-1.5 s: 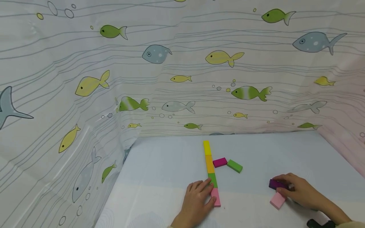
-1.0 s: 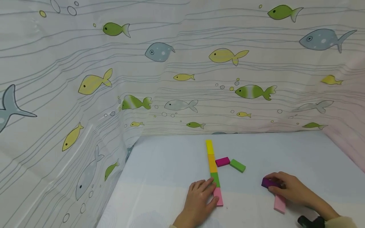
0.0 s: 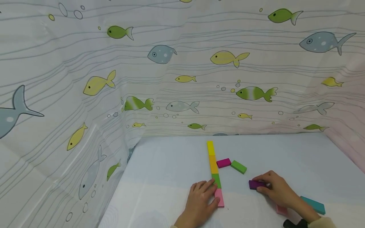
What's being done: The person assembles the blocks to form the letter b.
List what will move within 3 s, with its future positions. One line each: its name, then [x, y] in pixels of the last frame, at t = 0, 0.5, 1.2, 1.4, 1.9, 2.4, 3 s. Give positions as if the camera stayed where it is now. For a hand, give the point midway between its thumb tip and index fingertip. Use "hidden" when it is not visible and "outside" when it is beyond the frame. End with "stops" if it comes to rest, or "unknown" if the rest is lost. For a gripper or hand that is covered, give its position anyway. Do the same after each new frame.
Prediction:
purple block: [257, 185] [255, 185] [243, 187] [243, 187] [238, 187] [234, 193] [231, 194]
right hand: [253, 187] [251, 187] [238, 189] [237, 188] [233, 189] [228, 195] [225, 195]

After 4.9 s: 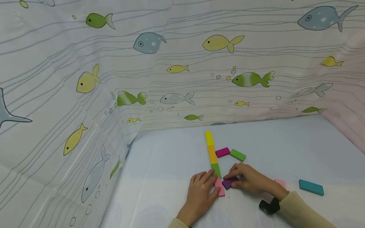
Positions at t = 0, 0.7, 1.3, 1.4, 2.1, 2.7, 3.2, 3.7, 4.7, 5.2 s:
light pink block: [281, 184] [281, 184] [281, 184] [281, 184] [282, 188] [272, 179] [260, 171] [254, 168] [250, 166] [250, 168]
right hand: [225, 184] [237, 173] [273, 183] [274, 184] [280, 190] [270, 181] [259, 172] [253, 170] [248, 167] [245, 160]

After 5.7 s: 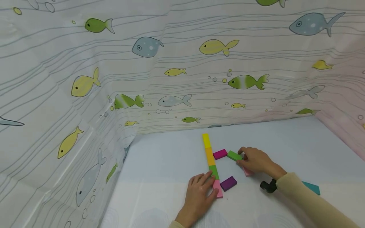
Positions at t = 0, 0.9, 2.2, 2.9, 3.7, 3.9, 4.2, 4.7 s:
light pink block: [248, 170] [248, 170] [248, 170] [249, 165] [248, 161] stops
right hand: [235, 160] [236, 156] [237, 154] [244, 166] [242, 162] [245, 160] [269, 159] [298, 174]

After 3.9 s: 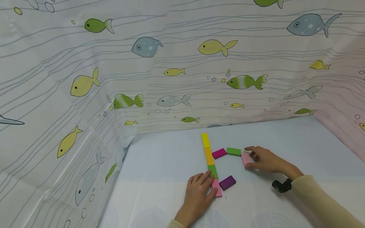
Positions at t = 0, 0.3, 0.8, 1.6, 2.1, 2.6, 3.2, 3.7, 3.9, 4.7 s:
teal block: [307, 186] [307, 186] [307, 186] [306, 188] [300, 185] [281, 180] [270, 177] [256, 177] [251, 177] [240, 173]
right hand: [244, 160] [268, 158] [296, 173] [304, 191] [297, 188] [278, 178] [268, 179] [254, 180] [249, 181] [238, 177]

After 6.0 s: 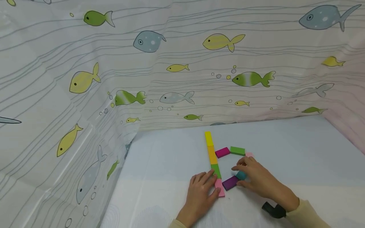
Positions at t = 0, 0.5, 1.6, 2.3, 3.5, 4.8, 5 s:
right hand: [233, 179] [233, 183] [233, 183] [232, 184] [241, 173] [240, 177] [240, 178]

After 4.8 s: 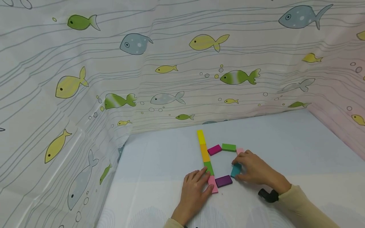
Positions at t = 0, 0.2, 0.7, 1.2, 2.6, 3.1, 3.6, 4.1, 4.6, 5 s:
right hand: [231, 173] [231, 173] [240, 154] [240, 156] [238, 158] [232, 170] [233, 173] [234, 174] [235, 163] [242, 156]

